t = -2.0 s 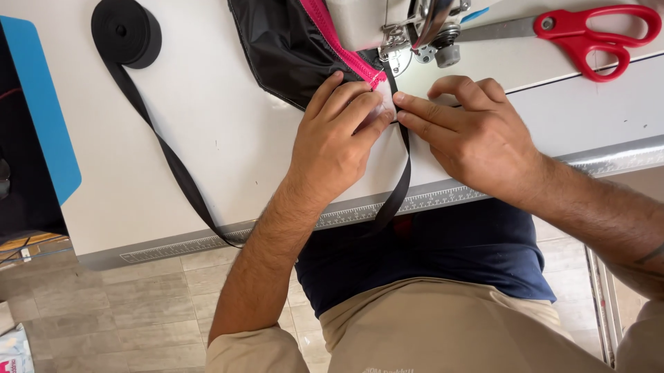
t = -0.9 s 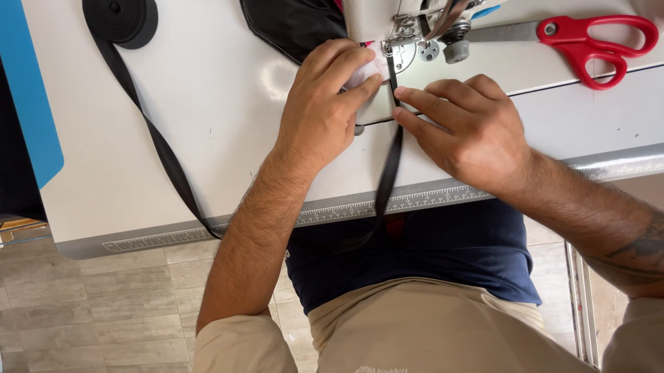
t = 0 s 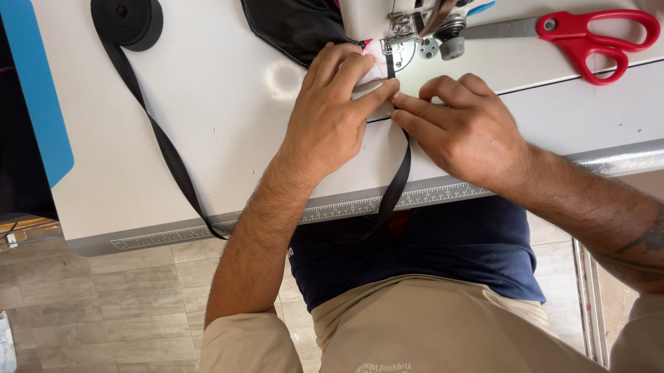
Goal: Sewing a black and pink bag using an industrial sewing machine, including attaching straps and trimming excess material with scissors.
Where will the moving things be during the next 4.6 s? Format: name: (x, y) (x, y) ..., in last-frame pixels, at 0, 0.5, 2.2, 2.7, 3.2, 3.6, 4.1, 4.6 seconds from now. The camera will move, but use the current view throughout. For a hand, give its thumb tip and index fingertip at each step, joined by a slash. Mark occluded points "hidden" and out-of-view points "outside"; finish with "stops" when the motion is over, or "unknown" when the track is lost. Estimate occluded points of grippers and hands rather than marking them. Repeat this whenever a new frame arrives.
black and pink bag: (296, 23) (298, 19) outside (224, 73) (221, 92) (236, 87) (233, 83) (270, 99)
black binding tape: (399, 178) (393, 173) (368, 153) (237, 248) (231, 249) (376, 200) (370, 204) (387, 205)
red-handled scissors: (563, 28) (563, 28) (563, 28) (563, 28) (557, 34) (580, 47) (481, 141) (514, 168)
left hand: (372, 91)/(389, 82) (364, 92)/(388, 69) (397, 70)/(344, 6) (333, 130)/(313, 84) (331, 142)/(354, 85) (375, 118)/(390, 71) (376, 101)/(377, 96) (270, 69)/(245, 56)
right hand: (409, 112)/(399, 112) (421, 103)/(397, 96) unknown

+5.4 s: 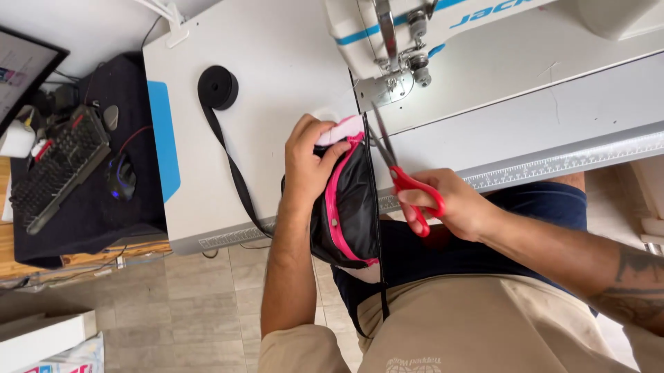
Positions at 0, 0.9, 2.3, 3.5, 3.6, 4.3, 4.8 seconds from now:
black and pink bag: (344, 199) hidden (290, 184) (337, 175) (331, 167) (296, 172) (296, 172)
black binding tape: (244, 192) (244, 192) (281, 267) (298, 264) (298, 264) (288, 246) (435, 201)
red-handled scissors: (399, 178) (438, 254) (416, 246) (611, 39) (608, 33) (586, 49) (586, 49)
right hand: (398, 195)/(400, 206) (449, 279)/(440, 259) (429, 281)/(408, 233) (640, 68)/(639, 40) (636, 57)/(628, 42) (450, 189)/(445, 181) (455, 159)/(460, 151)

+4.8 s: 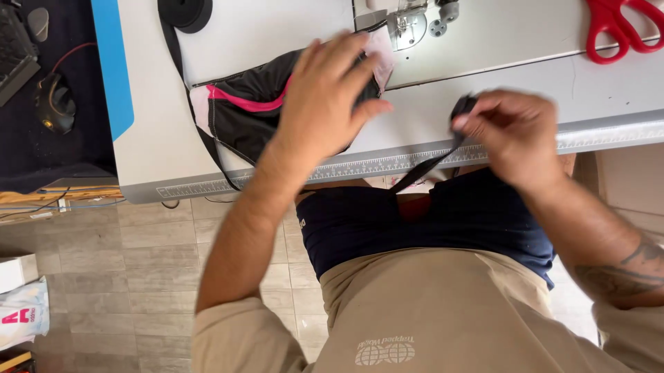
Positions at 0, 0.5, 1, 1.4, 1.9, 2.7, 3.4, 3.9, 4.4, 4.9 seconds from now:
black and pink bag: (268, 104) (285, 91) (307, 93) (307, 93) (318, 108) (333, 67) (330, 80) (325, 85) (327, 92) (339, 104)
black binding tape: (425, 168) (476, 121) (510, 101) (488, 117) (431, 141) (397, 122) (391, 124) (391, 123) (392, 124) (406, 125)
left hand: (394, 103)/(382, 54) (396, 53)/(380, 40) (491, 88)/(501, 73) (317, 12)/(292, 1) (366, 63)/(361, 35) (386, 36)/(387, 43) (390, 53)/(390, 50) (388, 52)/(387, 51) (381, 52)/(389, 43) (380, 33)/(388, 33)
right hand: (452, 123)/(460, 115) (477, 75)/(490, 73) (533, 55)/(546, 64) (488, 73)/(504, 67) (447, 94)/(442, 86) (409, 85)/(400, 78) (411, 85)/(399, 74) (415, 78)/(396, 64) (421, 70)/(391, 54) (423, 79)/(398, 45)

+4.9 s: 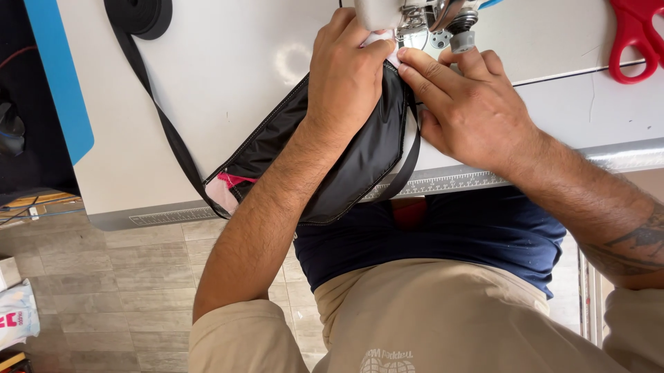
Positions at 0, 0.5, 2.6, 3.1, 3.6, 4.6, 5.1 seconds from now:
black and pink bag: (337, 166) (353, 179) (286, 138) (299, 113) (283, 144) (303, 128) (304, 132)
black binding tape: (411, 161) (408, 163) (411, 174) (413, 168) (413, 177) stops
left hand: (379, 45)/(388, 47) (371, 44)/(388, 47) (389, 129)/(408, 92) (390, 125)/(412, 87) (389, 128)/(409, 91) stops

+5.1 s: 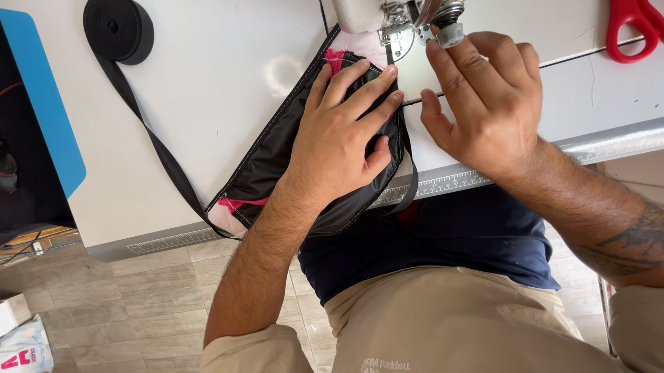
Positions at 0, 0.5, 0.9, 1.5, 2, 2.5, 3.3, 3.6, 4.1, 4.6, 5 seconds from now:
black and pink bag: (290, 143) (292, 139) (292, 137) (286, 134) (283, 128) (282, 131) (292, 120) (290, 116) (290, 117) (287, 116) (291, 106)
black binding tape: (412, 181) (415, 176) (412, 173) (405, 166) (402, 163) (416, 150) (409, 144) (407, 148) (408, 154) (410, 161) (409, 163)
left hand: (382, 134)/(399, 94) (385, 129)/(399, 85) (385, 124)/(395, 83) (382, 113)/(386, 81) (381, 94)/(384, 59) (382, 114)/(382, 78) (379, 126)/(397, 94) (376, 125)/(394, 93) (375, 120)/(393, 97) (374, 113)/(389, 90) (384, 137)/(392, 106)
right hand: (431, 81)/(432, 47) (433, 84)/(427, 65) (427, 90)/(402, 91) (429, 84)/(394, 76) (433, 79)/(398, 68) (418, 119)/(423, 131) (417, 184)/(413, 174) (439, 107)/(414, 91) (436, 99)/(398, 83) (434, 90)/(393, 77) (439, 111)/(416, 102)

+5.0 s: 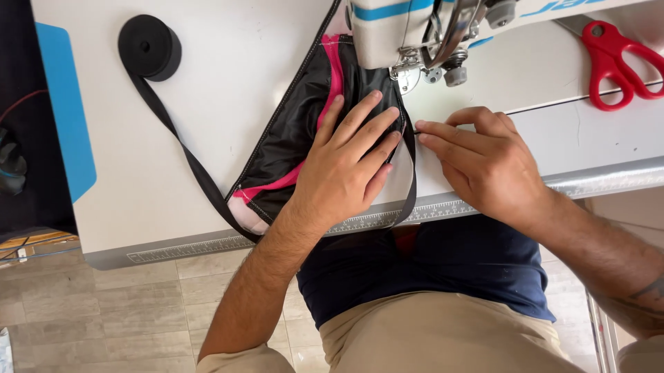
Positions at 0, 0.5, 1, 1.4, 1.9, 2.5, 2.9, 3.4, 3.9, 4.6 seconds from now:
black and pink bag: (306, 130) (313, 128) (312, 126) (309, 129) (302, 107) (305, 98) (305, 100) (305, 98) (303, 102) (291, 92)
black binding tape: (412, 189) (416, 191) (414, 193) (417, 193) (414, 187) (407, 174) (409, 177) (404, 178) (403, 184) (386, 184)
left hand: (390, 163)/(398, 136) (392, 156)/(398, 140) (397, 164)/(398, 132) (398, 165)/(395, 127) (396, 141)/(391, 103) (386, 124)/(393, 99) (384, 132)/(393, 100) (387, 127)/(392, 101) (387, 129)/(392, 103) (382, 118)/(388, 95)
right hand: (441, 143)/(420, 134) (437, 135)/(414, 124) (431, 139)/(407, 124) (435, 137)/(402, 123) (433, 119)/(402, 107) (415, 131)/(411, 132) (414, 136)/(411, 131) (421, 120)/(402, 107) (424, 117)/(402, 110) (419, 125)/(404, 120)

